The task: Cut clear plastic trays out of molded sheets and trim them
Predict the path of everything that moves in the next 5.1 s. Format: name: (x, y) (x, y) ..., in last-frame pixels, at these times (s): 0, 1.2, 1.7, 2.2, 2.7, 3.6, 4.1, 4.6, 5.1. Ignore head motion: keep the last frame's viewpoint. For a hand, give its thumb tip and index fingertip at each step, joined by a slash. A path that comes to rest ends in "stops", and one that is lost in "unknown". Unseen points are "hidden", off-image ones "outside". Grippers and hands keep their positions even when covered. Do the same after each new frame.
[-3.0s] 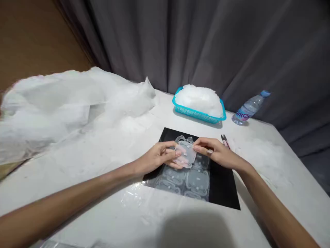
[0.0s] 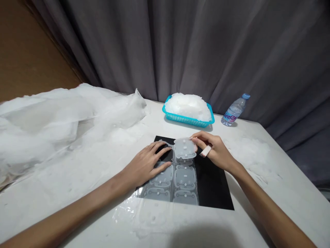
clear plastic tray: (185, 149) (185, 149) (196, 114) (192, 96) (163, 137) (185, 93) hidden hidden hidden
white craft knife: (206, 151) (210, 142) (209, 118) (202, 94) (186, 129) (200, 90) (214, 139) (212, 161) (209, 167)
left hand: (171, 163)/(172, 150) (181, 184)/(188, 163) (180, 186)/(185, 166) (179, 185)/(184, 166) (165, 145)/(168, 150) (177, 186)/(184, 164) (177, 182)/(184, 164) (184, 170)/(184, 158) (188, 173)/(190, 157)
right hand: (193, 139)/(190, 142) (193, 138)/(191, 145) (202, 110)/(201, 111) (197, 90)/(197, 92) (167, 131)/(175, 136) (193, 91)/(194, 93) (213, 125)/(198, 135) (193, 158)/(194, 159) (193, 164)/(192, 164)

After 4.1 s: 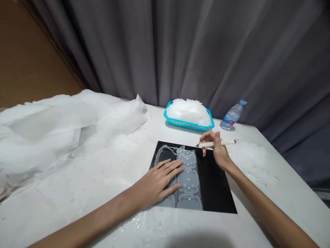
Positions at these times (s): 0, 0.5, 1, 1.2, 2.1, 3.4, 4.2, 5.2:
clear plastic tray: (188, 158) (188, 158) (188, 158) (188, 158) (188, 158) (203, 145) (186, 178) (188, 176)
white craft knife: (217, 143) (215, 165) (213, 171) (215, 175) (213, 179) (222, 152) (218, 183) (215, 164)
left hand: (182, 187)/(188, 169) (189, 175)/(187, 163) (192, 178)/(193, 161) (192, 182)/(193, 161) (193, 180)/(191, 157) (192, 177)/(188, 150) (190, 172)/(191, 162) (191, 170)/(192, 169)
right hand: (216, 131)/(201, 140) (196, 163)/(197, 164) (198, 169)/(196, 168) (198, 172)/(197, 173) (195, 173)/(193, 175) (211, 141)/(206, 143) (205, 159)/(195, 161) (206, 150)/(204, 148)

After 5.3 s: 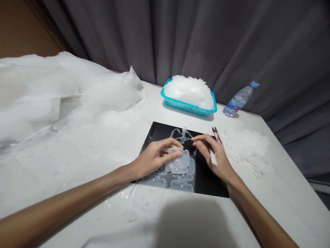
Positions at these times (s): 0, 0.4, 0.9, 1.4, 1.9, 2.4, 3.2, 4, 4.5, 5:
clear plastic tray: (178, 161) (181, 154) (183, 151) (182, 150) (180, 150) (179, 145) stops
white craft knife: (213, 157) (208, 161) (208, 160) (207, 161) (205, 160) (197, 170) (197, 171) stops
left hand: (183, 153)/(184, 151) (182, 146)/(182, 149) (182, 155)/(184, 145) (181, 148)/(180, 144) (180, 145)/(179, 142) (178, 139)/(176, 137) (178, 139)/(176, 138) (178, 141)/(177, 139) (178, 141)/(176, 140) (180, 148)/(175, 140)
right hand: (195, 143)/(192, 141) (191, 148)/(189, 148) (193, 145)/(191, 145) (192, 145)/(191, 146) (191, 146)/(190, 146) (183, 159)/(186, 141) (185, 155)/(184, 145) (185, 155)/(184, 146) (185, 154)/(184, 147) (181, 162)/(182, 149)

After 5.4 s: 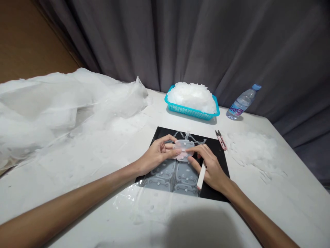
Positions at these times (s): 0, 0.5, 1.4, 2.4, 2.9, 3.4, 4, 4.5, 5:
clear plastic tray: (184, 150) (184, 151) (184, 151) (183, 152) (183, 152) (184, 151) (183, 146) (185, 155) (175, 143)
white craft knife: (202, 176) (200, 176) (199, 176) (198, 177) (197, 178) (204, 170) (210, 163) (206, 165) (197, 173)
left hand: (184, 151)/(178, 145) (184, 151)/(178, 146) (185, 152)/(179, 146) (185, 151)/(179, 147) (184, 151)/(179, 147) (183, 150)/(182, 148) (181, 143)/(181, 142) (182, 151)/(187, 147) (172, 137)/(175, 137)
right hand: (189, 158)/(186, 152) (191, 158)/(185, 154) (190, 157)/(185, 154) (190, 159)/(186, 155) (189, 158)/(185, 154) (192, 153)/(191, 150) (198, 147)/(196, 146) (196, 148)/(194, 156) (191, 152)/(189, 160)

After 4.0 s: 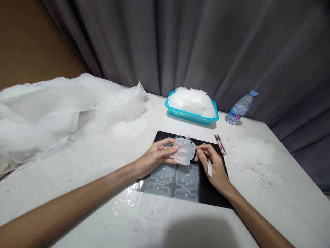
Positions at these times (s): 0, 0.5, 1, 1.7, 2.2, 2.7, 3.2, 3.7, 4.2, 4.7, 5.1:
clear plastic tray: (183, 151) (185, 159) (175, 147) hidden hidden hidden hidden hidden hidden hidden hidden
clear plastic tray: (187, 176) (187, 176) (187, 176) (187, 176) (187, 177) (183, 159) stops
molded clear plastic sheet: (173, 183) (173, 183) (173, 183) (173, 183) (173, 183) (170, 167) stops
white craft knife: (210, 167) (207, 170) (198, 177) (192, 180) (198, 166) (215, 165) (209, 172) (208, 173) (209, 177) (206, 179) (209, 184)
left hand: (181, 148)/(181, 147) (183, 156)/(187, 151) (173, 141)/(176, 141) (180, 104)/(177, 96) (178, 170)/(179, 140) (174, 145)/(166, 131) (183, 180)/(185, 154) stops
right hand: (198, 151)/(196, 151) (196, 152)/(194, 160) (191, 157)/(190, 165) (187, 158)/(187, 164) (191, 152)/(191, 148) (214, 151)/(195, 152) (189, 166)/(189, 165) (190, 167)/(188, 167) (190, 172)/(186, 173) (188, 173)/(184, 173) (191, 173)/(187, 174)

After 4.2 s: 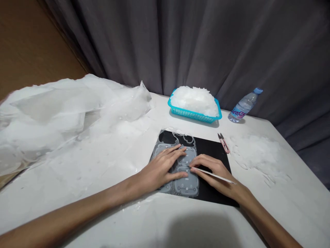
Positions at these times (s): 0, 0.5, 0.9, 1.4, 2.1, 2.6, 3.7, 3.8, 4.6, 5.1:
clear plastic tray: (186, 158) (186, 158) (186, 158) (186, 158) (201, 139) (179, 167) (185, 169) (184, 168) (186, 170) (185, 171)
white craft knife: (213, 175) (211, 177) (214, 182) (212, 191) (231, 157) (217, 182) (209, 163) (209, 169) (212, 192) (196, 161)
left hand: (188, 176)/(188, 154) (189, 176)/(189, 153) (190, 177)/(189, 153) (190, 176)/(189, 154) (188, 164)/(186, 153) (186, 161)/(187, 151) (189, 164)/(182, 163) (189, 164)/(182, 161) (189, 165)/(188, 166) (190, 165)/(188, 167)
right hand: (194, 170)/(190, 171) (192, 171)/(188, 171) (195, 171)/(191, 172) (192, 172)/(186, 168) (214, 141)/(208, 139) (203, 154)/(192, 152) (202, 147)/(200, 147) (203, 150)/(199, 151) (195, 168)/(193, 169) (194, 166)/(191, 157)

